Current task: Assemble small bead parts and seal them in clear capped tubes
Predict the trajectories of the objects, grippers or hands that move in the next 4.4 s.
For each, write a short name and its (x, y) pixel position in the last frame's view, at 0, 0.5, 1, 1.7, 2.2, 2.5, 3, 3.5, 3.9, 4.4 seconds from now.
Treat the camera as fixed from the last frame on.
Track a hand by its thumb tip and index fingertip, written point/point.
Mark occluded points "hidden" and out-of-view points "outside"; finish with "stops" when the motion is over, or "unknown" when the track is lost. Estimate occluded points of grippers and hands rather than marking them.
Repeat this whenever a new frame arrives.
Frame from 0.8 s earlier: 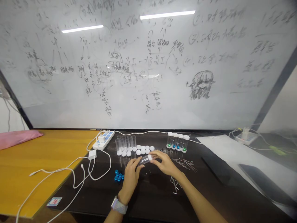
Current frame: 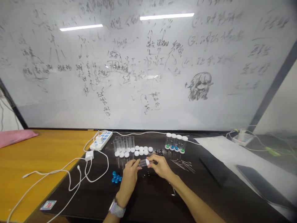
clear plastic tube: (143, 163) (151, 155) (168, 147) stops
white tube cap: (148, 162) (158, 147) (169, 139) stops
blue bead: hidden hidden hidden hidden (128, 176) (139, 163) (139, 164) (141, 165) (143, 167) (144, 167)
left hand: (138, 165)/(141, 159) (144, 167)/(141, 156) (142, 169)/(142, 164) (118, 154)/(121, 154) (129, 158)/(131, 160) (140, 167)/(140, 160) (142, 166)/(140, 162) (143, 166)/(142, 164) (145, 168)/(145, 164) (148, 171)/(146, 165)
right hand: (147, 163)/(146, 163) (155, 150)/(158, 144) (167, 140)/(170, 137) (126, 183)/(125, 174) (126, 178)/(126, 176) (139, 164)/(138, 163) (160, 160)/(158, 159) (172, 160)/(173, 162) (158, 150)/(156, 149) (149, 152)/(148, 155)

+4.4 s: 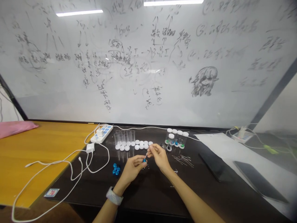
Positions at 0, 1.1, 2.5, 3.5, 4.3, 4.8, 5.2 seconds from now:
right hand: (150, 146)/(149, 149) (148, 149)/(146, 149) (149, 153)/(148, 154) (150, 165)/(148, 166) (144, 157)/(144, 159) stops

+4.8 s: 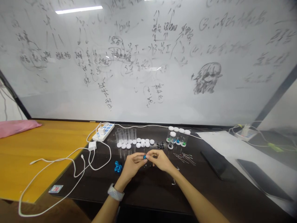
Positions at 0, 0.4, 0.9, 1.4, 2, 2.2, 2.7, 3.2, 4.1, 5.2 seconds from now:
right hand: (146, 156)/(146, 158) (146, 155)/(146, 158) (146, 156)/(145, 158) (146, 156)/(145, 159) (145, 155)/(145, 157) (145, 155)/(145, 158) (150, 151)/(146, 152) (166, 159)/(166, 159) (160, 150)/(158, 151) (156, 151)/(156, 151)

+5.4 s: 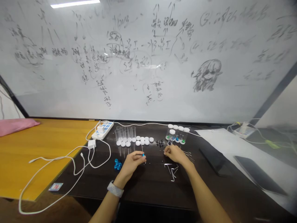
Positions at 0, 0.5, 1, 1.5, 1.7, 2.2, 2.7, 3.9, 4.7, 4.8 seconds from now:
right hand: (165, 153)/(165, 154) (168, 159)/(167, 160) (164, 161)/(165, 162) (149, 155)/(147, 157) (148, 155)/(147, 157) (148, 154)/(148, 156) (147, 154)/(147, 156) (148, 156)/(145, 158) (147, 154)/(146, 156) (147, 154)/(146, 156)

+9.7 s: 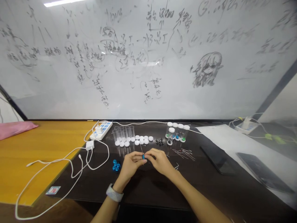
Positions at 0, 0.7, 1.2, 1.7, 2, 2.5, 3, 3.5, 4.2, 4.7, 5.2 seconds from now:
small black screw: hidden hidden hidden hidden hidden (162, 145) (157, 149) (147, 151) (146, 155) stops
right hand: (146, 155)/(144, 158) (147, 157)/(146, 160) (147, 157)/(145, 160) (147, 156)/(145, 159) (147, 156)/(145, 159) (163, 147)/(162, 147) (159, 151)/(157, 151) (148, 152)/(147, 152) (146, 155)/(145, 154) (146, 154)/(145, 155) (146, 155)/(147, 158)

